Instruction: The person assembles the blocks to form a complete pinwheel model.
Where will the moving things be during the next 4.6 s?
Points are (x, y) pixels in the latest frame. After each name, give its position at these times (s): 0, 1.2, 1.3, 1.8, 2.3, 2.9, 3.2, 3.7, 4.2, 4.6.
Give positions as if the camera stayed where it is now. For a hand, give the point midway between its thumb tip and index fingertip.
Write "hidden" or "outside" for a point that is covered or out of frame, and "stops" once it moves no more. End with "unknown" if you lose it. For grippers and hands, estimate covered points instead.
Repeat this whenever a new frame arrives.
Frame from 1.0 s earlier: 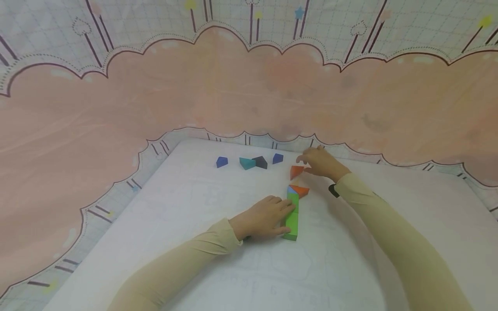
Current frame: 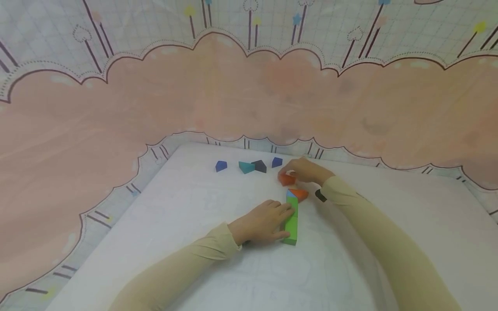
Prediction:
right hand: (279, 177) (282, 177) (281, 178) (279, 182) (278, 185) (286, 180) stops

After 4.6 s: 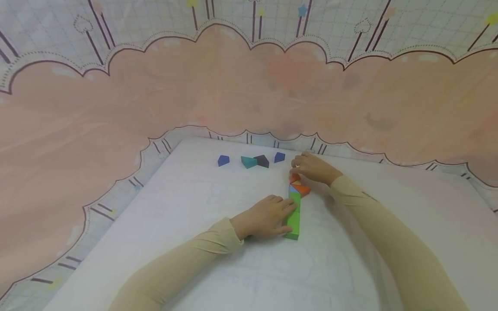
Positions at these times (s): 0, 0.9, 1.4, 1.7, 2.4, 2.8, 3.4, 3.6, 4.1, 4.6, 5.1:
left hand: (289, 217) (290, 217) (289, 217) (289, 217) (290, 217) (286, 211) (270, 178) (267, 164) (274, 151) (275, 153) (276, 163)
right hand: (290, 174) (288, 183) (288, 184) (288, 183) (289, 179) (291, 195) (289, 220) stops

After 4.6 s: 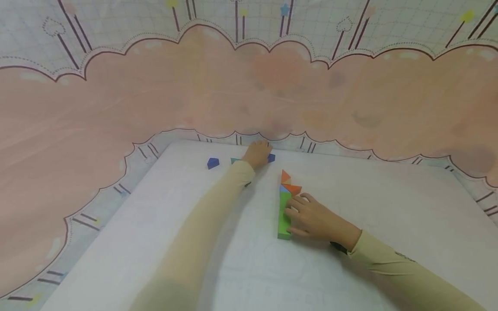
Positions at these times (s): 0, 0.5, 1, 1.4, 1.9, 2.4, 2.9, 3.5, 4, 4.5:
small dark blue triangular block: (271, 158) (271, 166) (271, 178) (273, 181) stops
teal triangular block: (234, 161) (234, 161) (234, 161) (234, 161) (234, 161) (234, 161) (234, 161) (240, 164) (240, 168) (243, 173)
left hand: (265, 153) (265, 163) (267, 175) (267, 179) (271, 179) (269, 179) (270, 177) (235, 162) (232, 169) (238, 167)

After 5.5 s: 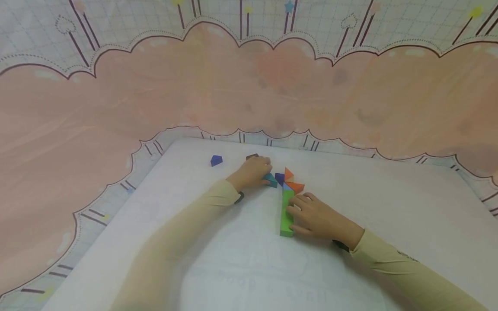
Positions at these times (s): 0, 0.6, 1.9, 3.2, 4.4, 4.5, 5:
small dark blue triangular block: (216, 160) (216, 160) (216, 160) (219, 160) (252, 185) (255, 186) (265, 189)
left hand: (263, 179) (268, 178) (251, 163) (212, 158) (246, 182) (249, 184) (259, 186)

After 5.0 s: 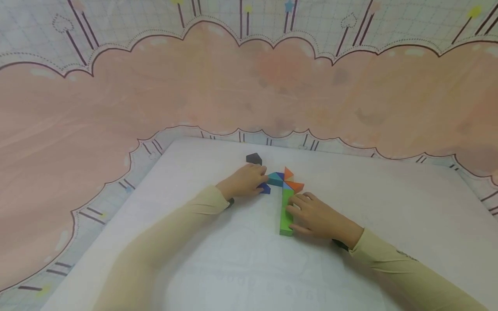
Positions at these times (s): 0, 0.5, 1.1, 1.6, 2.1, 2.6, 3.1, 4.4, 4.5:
dark gray triangular block: (254, 158) (254, 158) (255, 160) (247, 167) (244, 179) (247, 189) (253, 198) (268, 200) (270, 199)
left hand: (259, 186) (247, 158) (250, 159) (239, 165) (236, 176) (240, 189) (248, 196) (259, 198) (261, 198)

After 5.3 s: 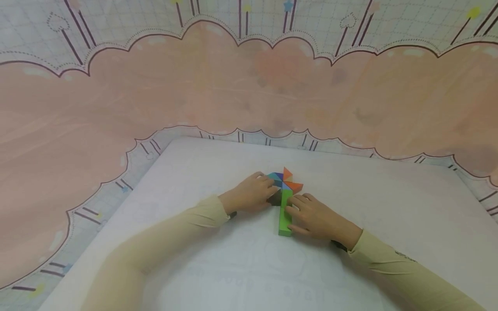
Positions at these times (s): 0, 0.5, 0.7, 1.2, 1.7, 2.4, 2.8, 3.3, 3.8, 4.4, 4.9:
left hand: (268, 198) (268, 197) (265, 196) (267, 198) (260, 195) (261, 199) (263, 204) (263, 199) (264, 191) (268, 188) (253, 188)

